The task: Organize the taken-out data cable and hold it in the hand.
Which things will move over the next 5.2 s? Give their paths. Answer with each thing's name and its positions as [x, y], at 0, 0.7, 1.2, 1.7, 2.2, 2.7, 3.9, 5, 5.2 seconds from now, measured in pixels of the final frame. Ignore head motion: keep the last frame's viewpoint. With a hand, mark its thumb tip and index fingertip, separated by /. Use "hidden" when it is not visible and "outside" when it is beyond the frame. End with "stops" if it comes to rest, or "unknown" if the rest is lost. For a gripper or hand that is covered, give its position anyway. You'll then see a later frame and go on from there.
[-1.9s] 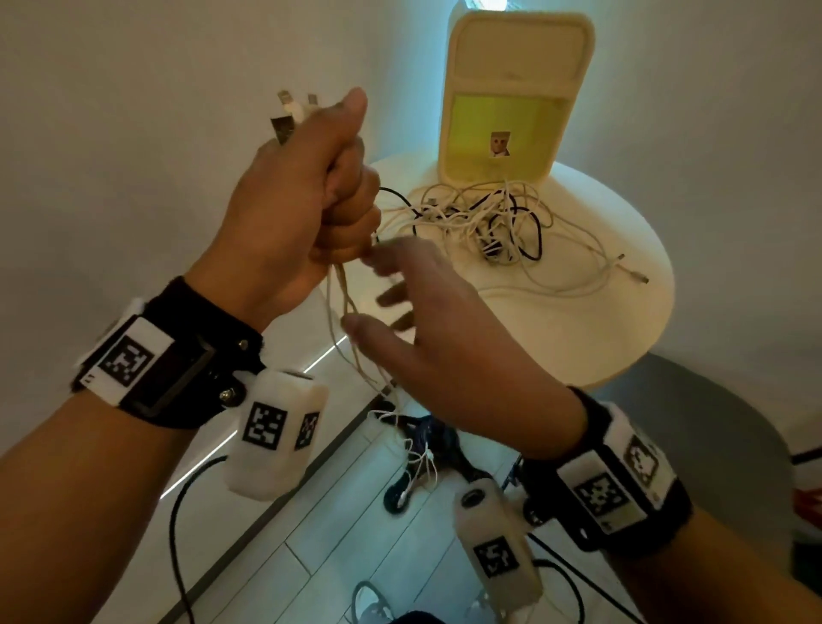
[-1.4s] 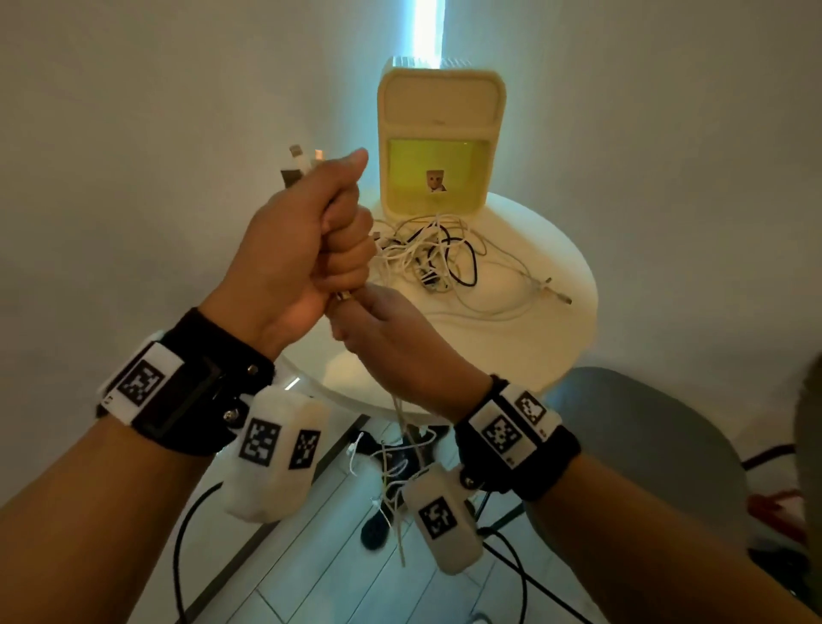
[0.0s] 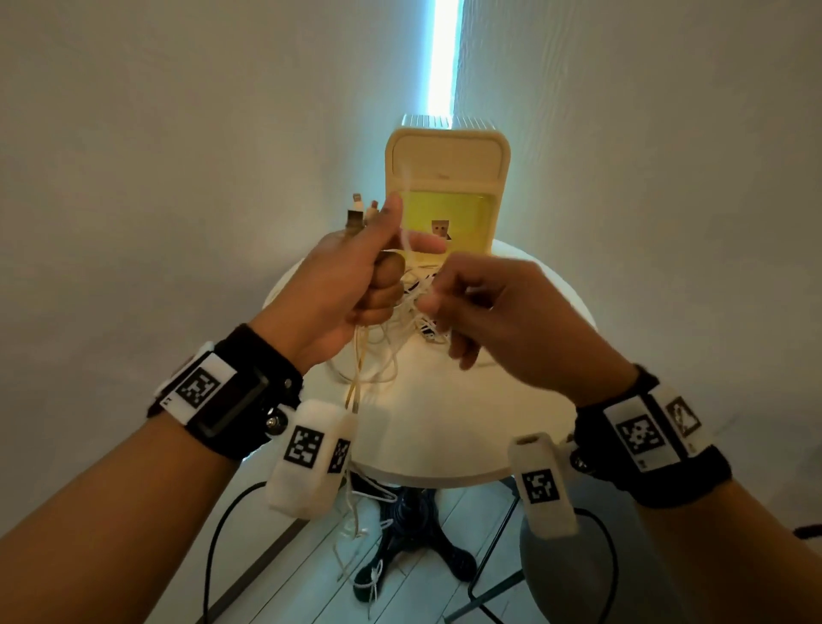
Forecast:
bundle of white data cables: [360, 341] [345, 333] [315, 270] [316, 312] [293, 303] [323, 345] [311, 324] [310, 326] [307, 336]
white data cable: [414, 264] [404, 273] [400, 306] [405, 340] [369, 337] [399, 375] [358, 420] [359, 365] [360, 368]
left hand: [394, 199]/[438, 250] [381, 199]/[398, 233] [320, 137]/[338, 165] [345, 191]/[356, 226] [298, 181]/[316, 214] [383, 222]/[395, 265] [338, 171]/[322, 230] [341, 220]/[351, 249] [341, 222]/[360, 229]
right hand: [428, 299]/[444, 311] [391, 288]/[405, 301] [473, 375]/[469, 386] [493, 265]/[435, 241] [450, 230]/[460, 259] [378, 173]/[373, 225] [321, 317]/[357, 339] [318, 189]/[303, 154] [307, 198]/[297, 167]

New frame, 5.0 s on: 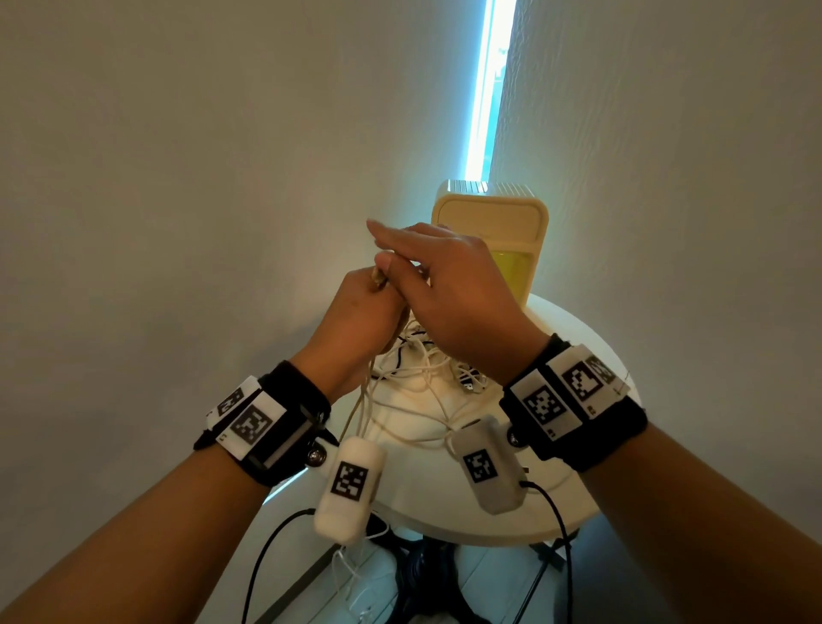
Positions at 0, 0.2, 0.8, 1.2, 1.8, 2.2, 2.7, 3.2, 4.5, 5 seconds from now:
bundle of white data cables: [369, 376] [366, 385] [380, 382] [368, 342] [356, 376] [349, 388] [352, 392] [361, 401] [245, 379] [228, 335]
white data cable: [411, 414] [412, 417] [454, 438] [461, 458] [446, 464] [472, 486] [502, 512] [467, 464] [300, 414] [331, 434]
left hand: [401, 280]/[409, 306] [400, 281]/[419, 289] [389, 245]/[360, 289] [350, 211]/[323, 274] [356, 243]/[316, 290] [359, 266]/[322, 310] [370, 267]/[334, 311] [406, 264]/[424, 322] [232, 227]/[243, 296] [186, 182]/[213, 251]
right hand: [387, 254]/[374, 224] [379, 263]/[367, 234] [358, 319]/[375, 294] [382, 355]/[389, 391] [443, 349]/[458, 372] [528, 371]/[521, 351] [548, 285]/[549, 297] [438, 279]/[424, 287] [311, 448]/[320, 472] [261, 577]/[265, 575]

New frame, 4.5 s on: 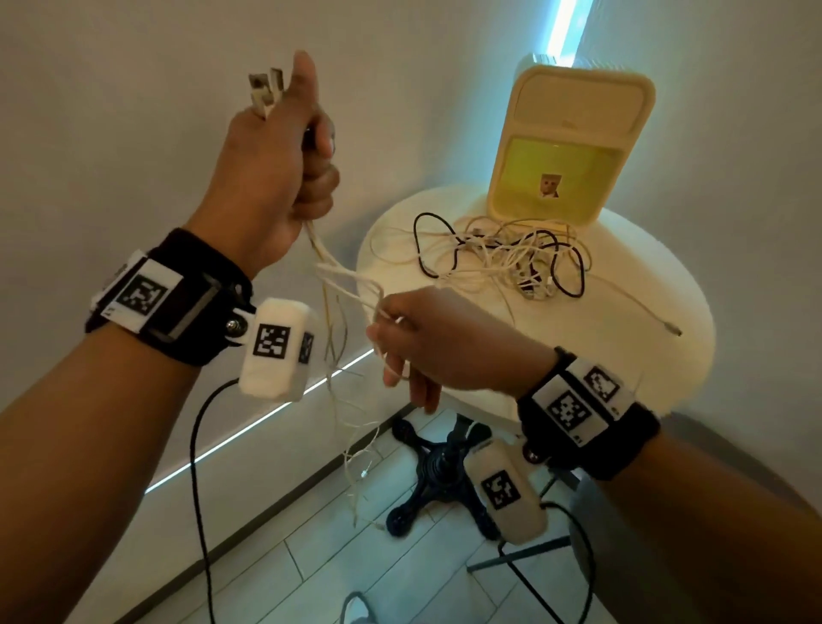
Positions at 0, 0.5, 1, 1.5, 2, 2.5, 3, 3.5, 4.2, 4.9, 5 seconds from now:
bundle of white data cables: [316, 247] [296, 201] [330, 234] [364, 228] [431, 205] [462, 187] [453, 218] [474, 297] [449, 274] [450, 265] [444, 279]
white data cable: [370, 289] [396, 315] hidden hidden hidden hidden hidden hidden hidden hidden hidden
white data cable: hidden hidden hidden hidden hidden hidden hidden hidden [506, 289] [522, 203] [526, 207]
left hand: [306, 63]/[318, 151] [253, 1]/[283, 96] [302, 52]/[332, 141] [386, 51]/[357, 146] [448, 28]/[417, 79] outside/[406, 37] [436, 13]/[405, 81] [502, 150]/[482, 198] [511, 131]/[503, 189] [523, 157]/[527, 189] [527, 174]/[528, 211]
right hand: [377, 326]/[384, 350] [323, 438]/[326, 438] [341, 315]/[340, 318] [357, 231]/[357, 267] [458, 240]/[449, 294] [509, 270]/[515, 331] [507, 323]/[490, 375] [484, 280]/[474, 278] [489, 251]/[506, 219] [551, 141]/[516, 205] [536, 141]/[516, 192]

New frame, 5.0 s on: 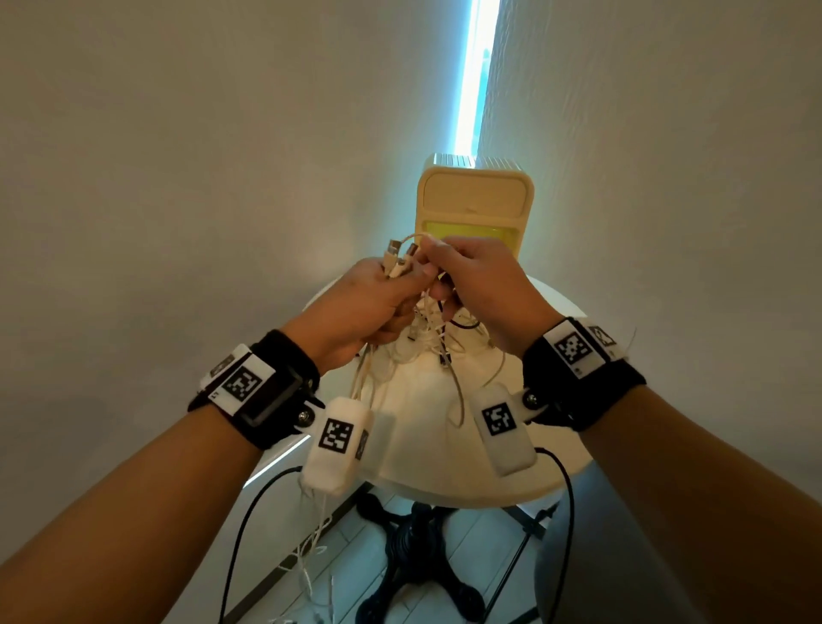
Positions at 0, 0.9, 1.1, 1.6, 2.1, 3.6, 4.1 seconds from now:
bundle of white data cables: [363, 360] [366, 297] [362, 320] [360, 383] [342, 369] [318, 332] [312, 330]
white data cable: [430, 289] [441, 330] [418, 281] [408, 269] [371, 303] [375, 309] [355, 382]
tangle of white and black cables: [430, 335] [396, 331] stops
left hand: [426, 263]/[434, 293] [396, 200]/[413, 215] [395, 220]/[411, 237] [399, 267]/[410, 298] [379, 241]/[365, 278] [318, 203]/[273, 225] [299, 197]/[253, 230]
right hand: [429, 236]/[421, 277] [470, 366]/[473, 370] [486, 288]/[462, 276] [408, 244]/[404, 265] [378, 291]/[372, 310] [432, 353]/[428, 330] [358, 395]/[351, 415]

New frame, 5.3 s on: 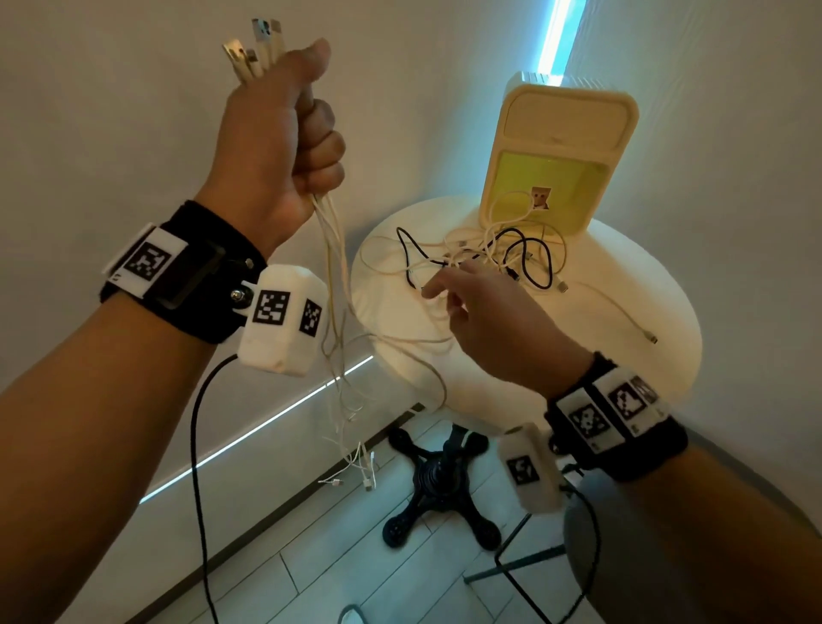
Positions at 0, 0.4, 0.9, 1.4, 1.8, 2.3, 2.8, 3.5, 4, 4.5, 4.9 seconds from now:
bundle of white data cables: [330, 232] [319, 237] [280, 217] [274, 230] [270, 231] [279, 250] [286, 243] [291, 246] [299, 246] [265, 210] [260, 204]
white data cable: [411, 354] [389, 355] [322, 374] [378, 320] [347, 318] [366, 342] [349, 315] [353, 315] [366, 221] [315, 291] [294, 319]
tangle of white and black cables: [488, 257] [488, 257] [488, 257] [488, 257] [488, 257] [488, 257] [488, 257] [488, 257] [500, 272] [514, 270] [514, 270]
left hand: [333, 61]/[274, 113] [315, 64]/[275, 127] [270, 52]/[223, 95] [260, 54]/[220, 117] [259, 48]/[215, 114] [275, 73]/[233, 138] [280, 58]/[238, 128] [280, 74]/[241, 137] [300, 75]/[262, 140] outside/[210, 85] outside/[199, 74]
right hand: [457, 309]/[426, 293] [420, 278]/[414, 271] [350, 380]/[354, 400] [468, 257]/[459, 276] [444, 215]/[420, 229] [437, 299]/[433, 307] [418, 224]/[402, 241] [403, 305]/[397, 320] [519, 101]/[493, 130] [338, 293]/[329, 314] [293, 304]/[294, 309]

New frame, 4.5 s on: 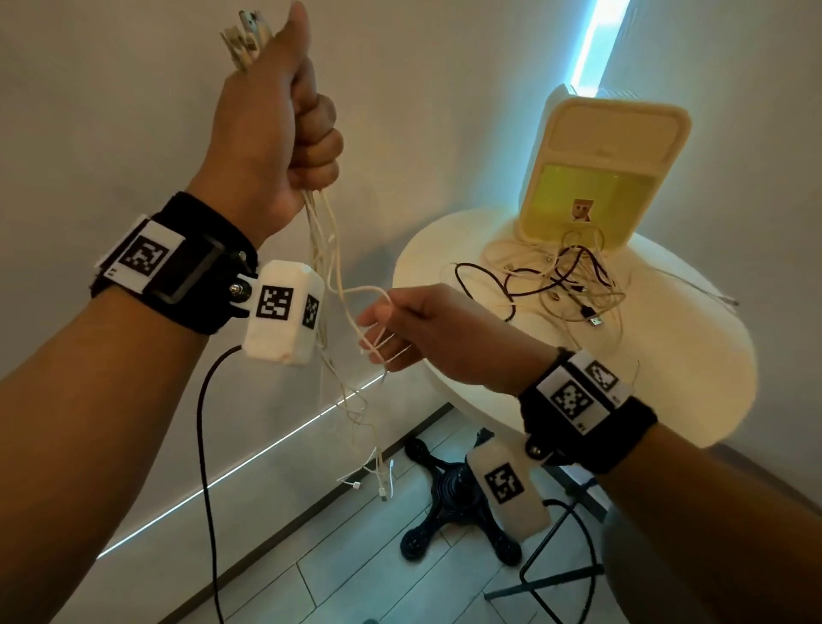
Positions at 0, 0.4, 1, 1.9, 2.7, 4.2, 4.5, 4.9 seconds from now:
bundle of white data cables: [320, 229] [315, 224] [328, 263] [282, 253] [267, 271] [305, 250] [287, 291] [311, 334]
white data cable: [366, 309] [346, 337] [390, 356] hidden hidden hidden hidden hidden
left hand: [309, 28]/[276, 109] [293, 16]/[267, 99] [311, 88]/[297, 164] [199, 45]/[175, 79] [245, 92]/[225, 146] [260, 81]/[240, 119] [311, 131]/[273, 176] [351, 293]/[297, 307]
right hand: [386, 310]/[375, 330] [343, 321]/[341, 326] [332, 290]/[350, 240] [306, 369]/[334, 409] [339, 407]/[358, 407] [313, 321]/[342, 366] [314, 330]/[316, 364] [319, 305]/[312, 318]

